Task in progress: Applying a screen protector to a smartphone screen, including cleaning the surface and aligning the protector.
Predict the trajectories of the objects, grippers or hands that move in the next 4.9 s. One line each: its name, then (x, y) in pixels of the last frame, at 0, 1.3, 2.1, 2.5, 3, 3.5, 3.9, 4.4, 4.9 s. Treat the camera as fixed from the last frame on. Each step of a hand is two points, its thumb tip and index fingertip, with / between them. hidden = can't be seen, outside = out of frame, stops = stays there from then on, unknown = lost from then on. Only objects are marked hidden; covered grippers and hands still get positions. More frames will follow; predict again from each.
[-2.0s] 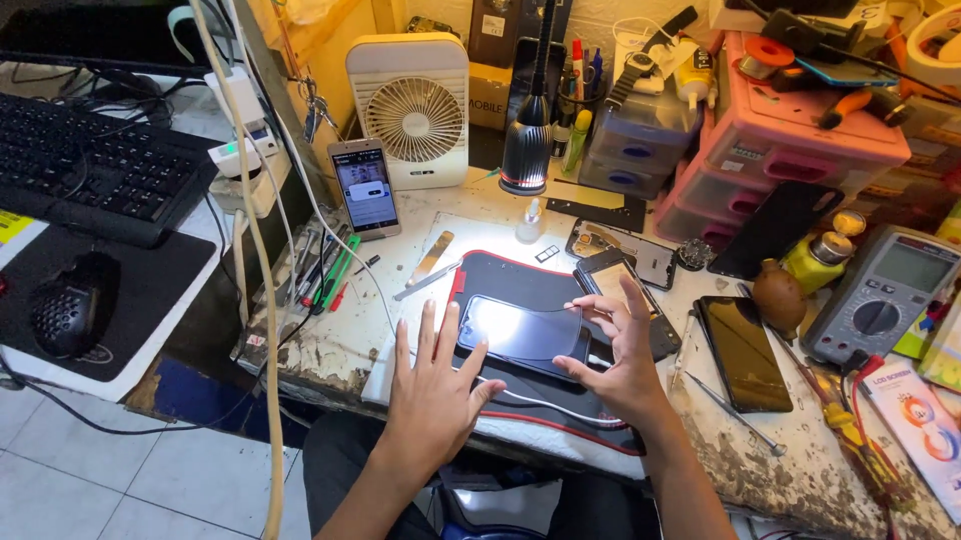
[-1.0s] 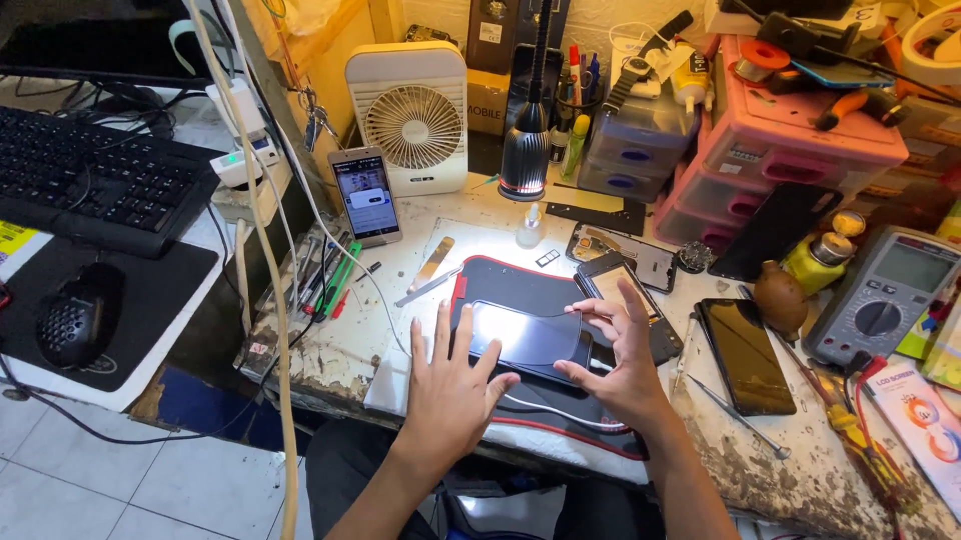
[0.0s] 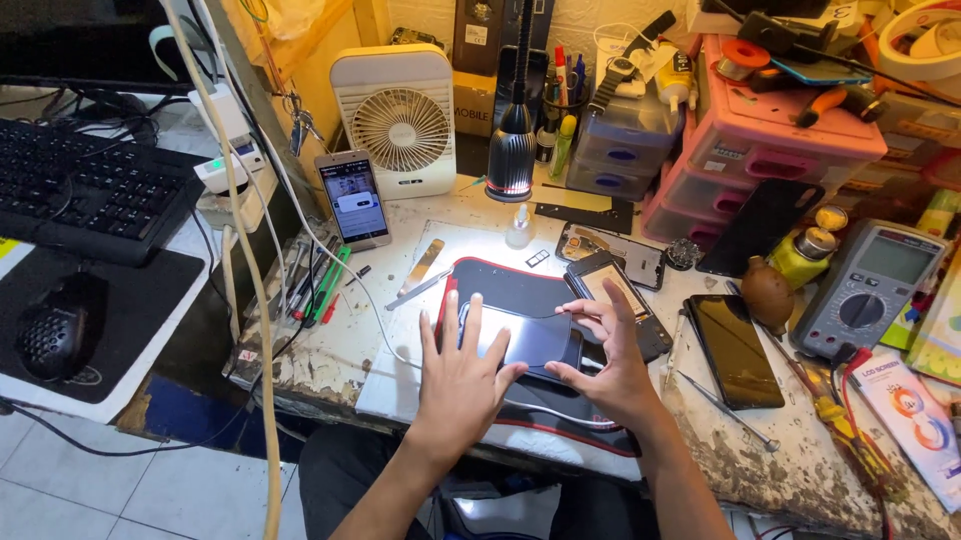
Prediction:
left hand: (525, 364)/(507, 330) (530, 392)/(506, 355) (531, 390)/(512, 359) (535, 386)/(514, 356) (531, 382)/(512, 344) (521, 377)/(503, 344) (528, 398)/(510, 361) (546, 355)/(527, 326) (533, 380)/(517, 346)

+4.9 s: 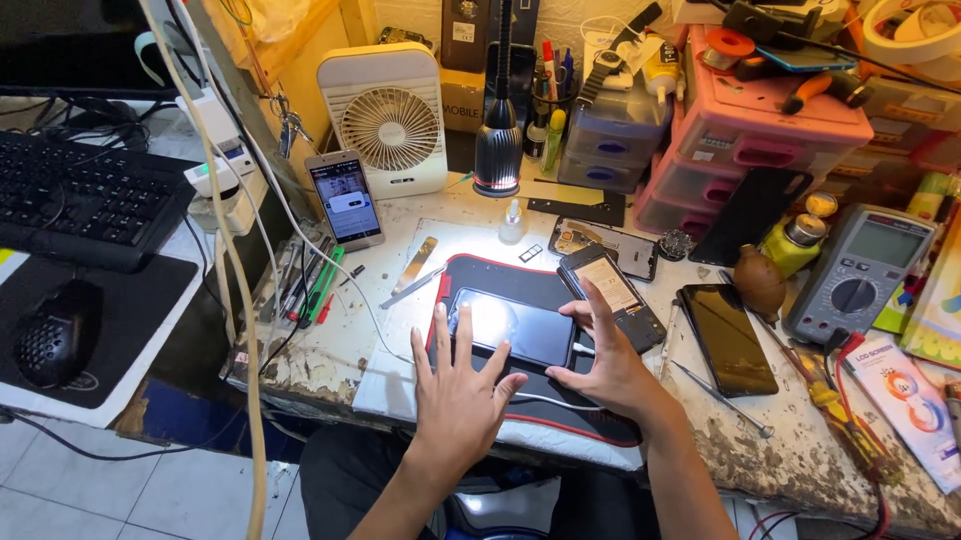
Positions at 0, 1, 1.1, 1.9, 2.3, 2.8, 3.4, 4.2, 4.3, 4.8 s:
left hand: (526, 374)/(510, 341) (515, 361)/(509, 333) (517, 362)/(509, 335) (517, 361)/(510, 332) (523, 367)/(511, 336) (534, 372)/(521, 337) (532, 367)/(519, 338) (534, 359)/(519, 335) (532, 350)/(515, 331) (503, 315)/(492, 301)
right hand: (550, 374)/(579, 279) (555, 374)/(573, 280) (559, 373)/(568, 281) (558, 376)/(525, 288) (540, 373)/(549, 277) (543, 370)/(569, 273) (542, 372)/(565, 272) (542, 368)/(573, 268) (550, 362)/(578, 264) (554, 371)/(588, 274)

